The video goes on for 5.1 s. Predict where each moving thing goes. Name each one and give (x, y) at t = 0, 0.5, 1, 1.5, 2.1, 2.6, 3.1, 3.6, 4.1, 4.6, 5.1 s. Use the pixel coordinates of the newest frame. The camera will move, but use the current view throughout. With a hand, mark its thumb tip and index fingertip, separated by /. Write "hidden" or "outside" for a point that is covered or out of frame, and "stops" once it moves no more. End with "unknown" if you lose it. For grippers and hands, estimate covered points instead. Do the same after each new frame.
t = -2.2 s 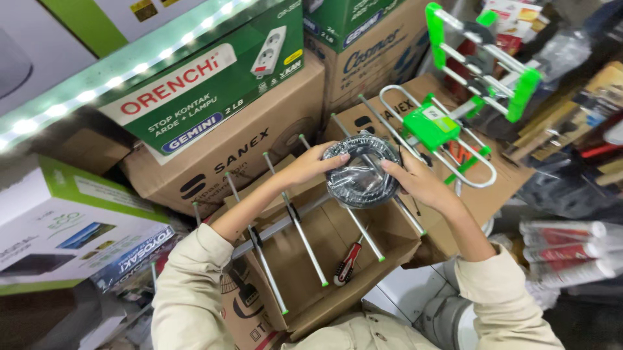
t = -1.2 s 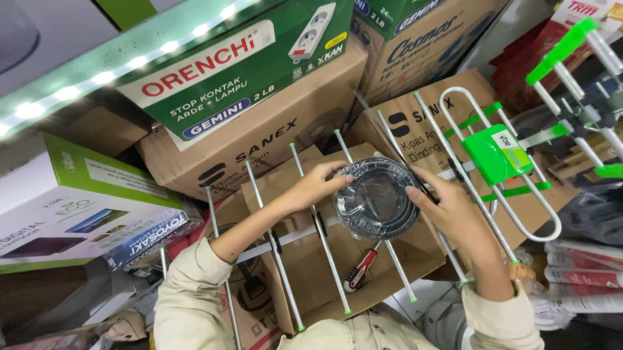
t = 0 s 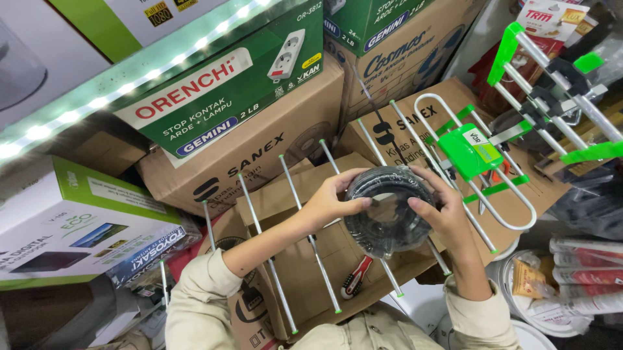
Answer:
black cable coil in plastic wrap: (388, 209) (396, 213) (382, 169) (379, 166) (385, 172) (387, 174) (389, 174) (387, 173) (385, 168) (385, 171) (387, 174)
left hand: (370, 205)/(377, 175) (374, 216)/(382, 184) (370, 191)/(363, 156) (365, 190)/(355, 152) (371, 201)/(360, 155) (374, 204)/(363, 156) (376, 205)/(364, 157) (376, 199)/(364, 157) (371, 194)/(360, 158) (372, 195)/(364, 160) (378, 202)/(365, 159)
right hand: (411, 202)/(412, 171) (420, 191)/(415, 167) (459, 232)/(459, 212) (488, 269)/(496, 249) (563, 284)/(525, 275) (601, 299)/(554, 283) (564, 284)/(529, 265) (495, 246)/(483, 236) (470, 226)/(457, 217) (592, 299)/(554, 273) (594, 308)/(574, 288)

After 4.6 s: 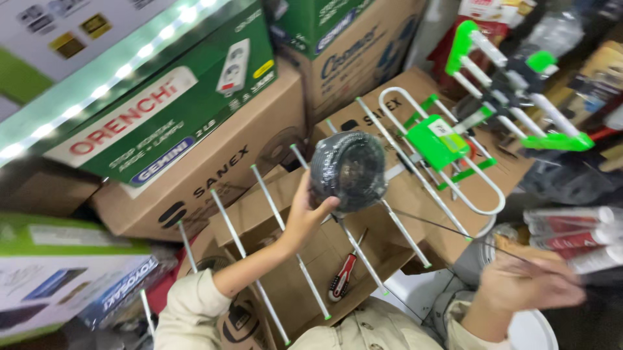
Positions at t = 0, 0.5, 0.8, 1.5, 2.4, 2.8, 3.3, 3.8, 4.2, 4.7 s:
black cable coil in plastic wrap: (349, 172) (351, 174) (352, 175) (351, 175) (357, 176) (358, 177) (361, 178) (365, 183) (373, 189) (391, 194)
left hand: (338, 200)/(326, 163) (344, 207)/(326, 163) (347, 208)/(326, 163) (347, 207)/(328, 163) (354, 216)/(334, 165) (356, 218)/(335, 165) (347, 210)/(332, 161) (345, 221)/(340, 170) (349, 229)/(351, 176) (332, 209)/(357, 192)
right hand: (562, 271)/(525, 250) (565, 280)/(545, 261) (548, 273)/(533, 256) (547, 288)/(505, 273) (417, 245)/(418, 227) (417, 258)/(425, 249) (399, 235)/(401, 228) (363, 233)/(397, 159) (353, 230)/(397, 172) (365, 231)/(415, 185)

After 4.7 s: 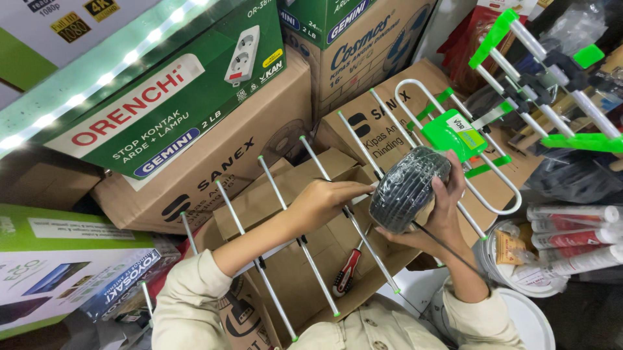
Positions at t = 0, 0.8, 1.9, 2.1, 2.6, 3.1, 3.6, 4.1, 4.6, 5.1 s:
black cable coil in plastic wrap: (409, 190) (422, 207) (394, 197) (383, 201) (377, 192) (374, 193) (369, 193) (371, 193) stops
left hand: (345, 204)/(372, 187) (376, 205)/(380, 180) (329, 206)/(332, 193) (327, 199)/(335, 196) (318, 218)/(315, 220) (308, 204)/(331, 212) (332, 212)/(335, 200) (339, 207)/(344, 206) (350, 214)/(357, 217) (352, 207)/(362, 210)
right hand: (379, 228)/(437, 180) (397, 246)/(411, 215) (379, 236)/(373, 197) (371, 243)/(356, 201) (363, 231)/(342, 192) (362, 220)/(350, 201) (363, 208)/(365, 204) (371, 205)/(371, 201) (375, 207)/(372, 196) (381, 205)/(382, 195)

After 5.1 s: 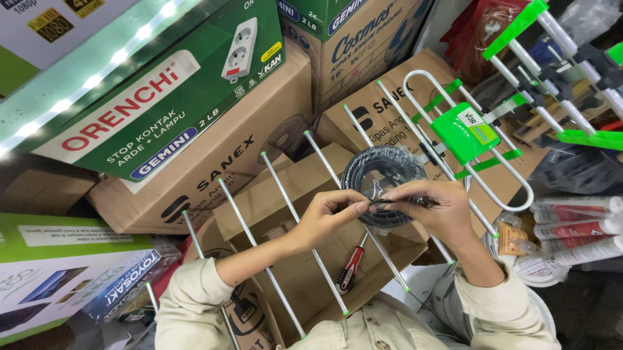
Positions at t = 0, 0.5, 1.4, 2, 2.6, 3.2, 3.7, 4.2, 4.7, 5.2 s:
left hand: (363, 206)/(372, 208) (366, 209)/(374, 212) (367, 210)/(372, 213) (367, 211)/(372, 214) (369, 208)/(370, 205) (376, 201)/(368, 197) stops
right hand: (392, 204)/(394, 193) (389, 206)/(391, 197) (389, 208)/(389, 200) (389, 209)/(385, 201) (387, 204)/(386, 195) (394, 195)/(389, 184) (396, 191)/(393, 181) (391, 195)/(397, 182) (391, 190)/(395, 186) (385, 195)/(396, 187)

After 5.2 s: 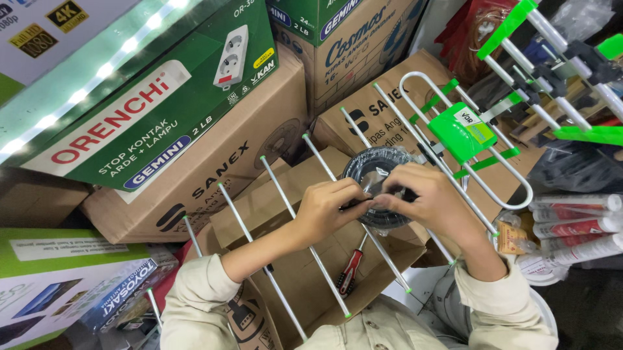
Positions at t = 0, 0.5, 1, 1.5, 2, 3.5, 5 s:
right hand: (379, 197)/(390, 189) (382, 193)/(387, 192) (383, 200)/(382, 192) (379, 200)/(385, 191) (387, 196)/(380, 191) (392, 195)/(384, 186) (395, 200)/(385, 186)

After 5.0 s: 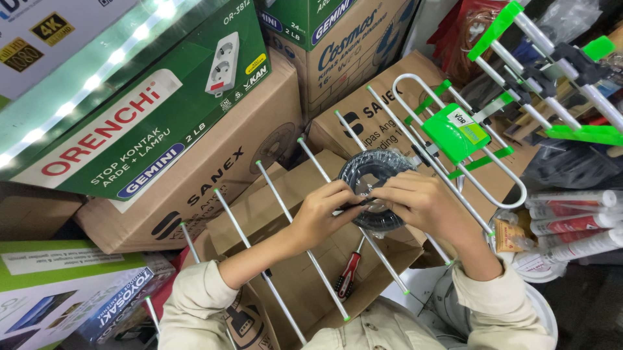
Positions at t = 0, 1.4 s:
right hand: (387, 205)/(376, 191) (371, 208)/(376, 197)

